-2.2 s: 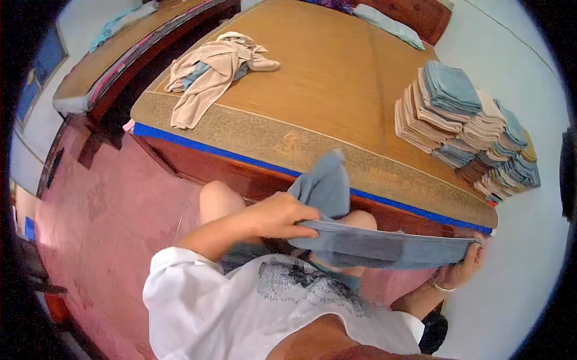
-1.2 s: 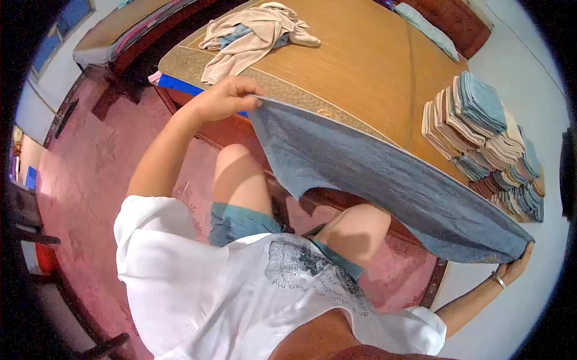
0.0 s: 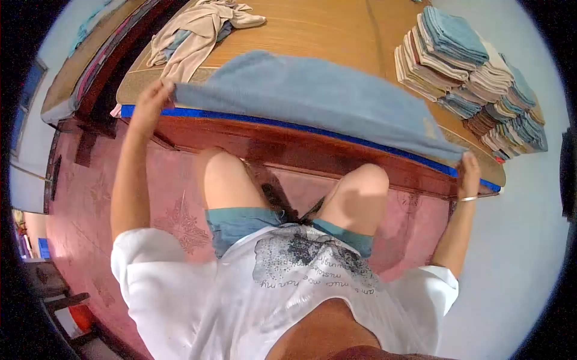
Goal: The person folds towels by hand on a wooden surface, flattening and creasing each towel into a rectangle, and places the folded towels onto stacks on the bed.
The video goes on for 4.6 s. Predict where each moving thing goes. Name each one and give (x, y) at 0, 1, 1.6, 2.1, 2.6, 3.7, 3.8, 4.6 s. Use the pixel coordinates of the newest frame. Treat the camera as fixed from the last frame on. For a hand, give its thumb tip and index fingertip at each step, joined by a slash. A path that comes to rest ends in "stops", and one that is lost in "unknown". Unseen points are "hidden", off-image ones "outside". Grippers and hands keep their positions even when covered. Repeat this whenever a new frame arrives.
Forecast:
blue towel with yellow lettering: (320, 97) (321, 112) (319, 113) (318, 113) (317, 113) (323, 111) (330, 104) (330, 108)
left hand: (171, 84)/(175, 89) (231, 75)/(227, 70) (224, 86)/(223, 80) (225, 82)/(221, 72) (221, 81)/(218, 76) (193, 70)/(195, 65) (183, 71)/(185, 65) (210, 64)/(210, 64)
right hand: (464, 154)/(462, 152) (419, 118)/(426, 116) (422, 120)/(426, 118) (423, 119)/(427, 117) (422, 120)/(427, 117) (441, 120)/(444, 117) (458, 127)/(460, 123) (433, 113)/(435, 110)

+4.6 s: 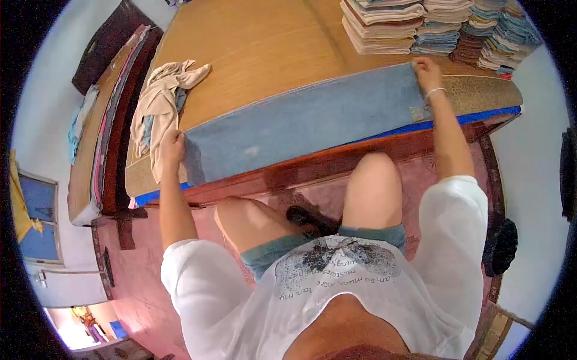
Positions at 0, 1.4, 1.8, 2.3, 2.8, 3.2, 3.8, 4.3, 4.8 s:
blue towel with yellow lettering: (302, 121) (313, 119) (311, 119) (318, 119) (324, 112) (304, 119) (291, 123) (286, 124) (288, 118)
left hand: (183, 135)/(182, 134) (287, 95)/(288, 91) (285, 89)/(282, 86) (310, 133)/(300, 104) (308, 138)/(301, 103) (217, 141)/(205, 124) (294, 134)/(279, 109) (210, 138)/(194, 125) (195, 154)/(188, 161)
right hand: (412, 66)/(413, 62) (346, 102)/(346, 91) (347, 101)/(348, 86) (372, 97)/(378, 78) (364, 109)/(370, 87) (385, 99)/(393, 79) (306, 145)/(302, 118) (390, 96)/(396, 76) (388, 95)/(396, 76)

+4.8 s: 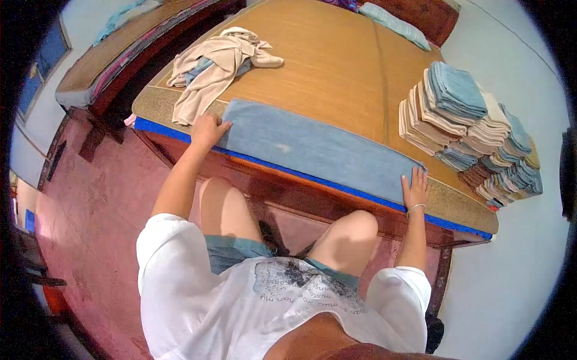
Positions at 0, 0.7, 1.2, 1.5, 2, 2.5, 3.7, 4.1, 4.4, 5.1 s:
blue towel with yellow lettering: (326, 149) (352, 167) (322, 137) (313, 136) (341, 149) (335, 152) (323, 150) (321, 147) (321, 148) (331, 155)
left hand: (230, 122)/(217, 123) (325, 159)/(328, 143) (320, 135)/(319, 116) (291, 138)/(295, 122) (306, 149)/(310, 135) (304, 154)/(306, 141) (294, 191)/(288, 182) (290, 126)/(278, 125) (282, 125)/(274, 123) (314, 147)/(309, 121)
right hand: (403, 178)/(416, 167) (334, 132)/(326, 135) (311, 102)/(305, 98) (350, 109)/(342, 108) (389, 157)/(385, 149) (375, 163)/(388, 151) (350, 159)/(362, 144) (352, 159)/(362, 143) (351, 160)/(360, 144) (365, 158)/(380, 145)

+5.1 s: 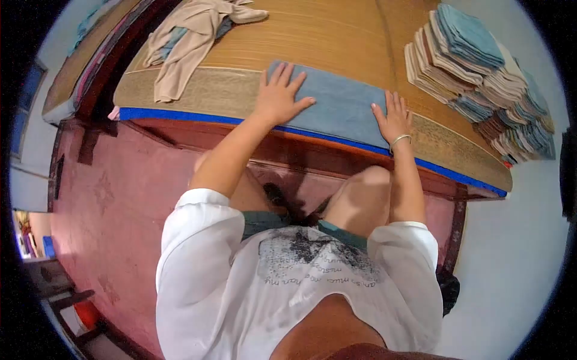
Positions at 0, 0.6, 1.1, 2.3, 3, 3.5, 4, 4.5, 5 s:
blue towel with yellow lettering: (334, 106) (326, 102) (325, 102) (334, 106) (326, 103) (303, 92) (300, 99) stops
left hand: (312, 100)/(303, 72) (302, 96)/(298, 74) (347, 110)/(340, 81) unknown
right hand: (372, 107)/(387, 92) (338, 108)/(348, 87) (398, 142)/(412, 130) (399, 137)/(396, 133) (374, 103)/(377, 100) (326, 124)/(326, 98) (331, 129)/(324, 99) (331, 122)/(335, 101) (323, 100)/(345, 84)

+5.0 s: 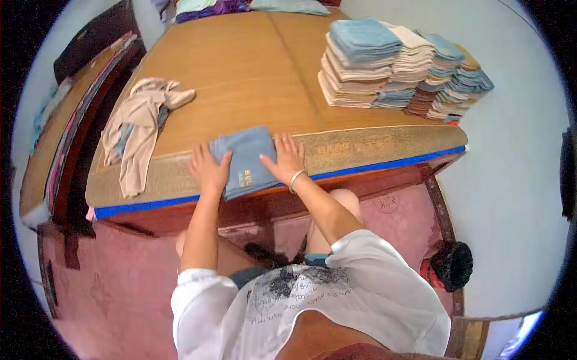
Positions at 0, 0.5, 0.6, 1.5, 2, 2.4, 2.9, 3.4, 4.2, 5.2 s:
blue towel with yellow lettering: (245, 162) (261, 165) (267, 166) (444, 18) (406, 32) stops
beige towel with printed lettering: (141, 130) (141, 130) (141, 130) (141, 130) (141, 130) (141, 130) (141, 130) (141, 130) (139, 135) (215, 146)
left hand: (226, 154)/(207, 143) (236, 159)/(236, 149) (243, 158)/(245, 149) (297, 133)/(293, 134) (298, 134)/(295, 133) (298, 133)/(296, 133) (298, 132)/(295, 134) (297, 133)/(294, 133) (144, 170)/(137, 169) (297, 176)/(287, 164)
right hand: (262, 155)/(276, 133) (304, 161)/(292, 156) (316, 168)/(295, 164) (456, 20)/(450, 15) (411, 35)/(416, 42) (413, 37)/(429, 48) (421, 32)/(439, 25) (317, 121)/(319, 104) (309, 130)/(313, 119) (320, 183)/(314, 175)

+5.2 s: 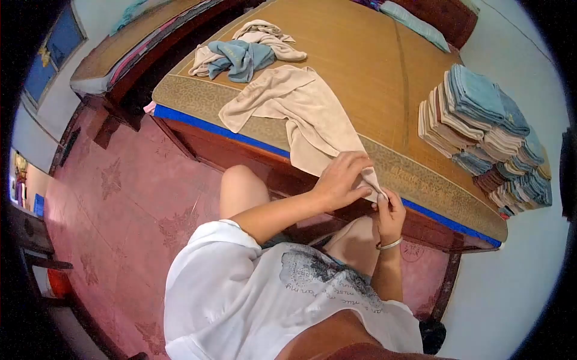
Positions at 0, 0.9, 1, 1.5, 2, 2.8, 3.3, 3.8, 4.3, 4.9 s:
beige towel with printed lettering: (307, 112) (395, 128) (395, 116) (389, 84) (380, 114) (365, 104) (346, 159) (339, 159) (350, 158) (348, 158)
left hand: (370, 180)/(369, 165) (275, 63)/(279, 58) (270, 49)/(274, 44) (246, 6)/outside (246, 2)/(254, 1) (207, 56)/(216, 53) (243, 90)/(247, 88) (269, 88)/(266, 87) (289, 134)/(297, 129) (282, 147)/(291, 141)
right hand: (381, 197)/(379, 188) (511, 145)/(509, 138) (516, 131)/(514, 126) (532, 138)/(531, 132) (534, 151)/(533, 148) (495, 196)/(495, 189) (448, 190)/(449, 186) (426, 158)/(425, 157) (433, 175)/(431, 172) (423, 188)/(423, 184)

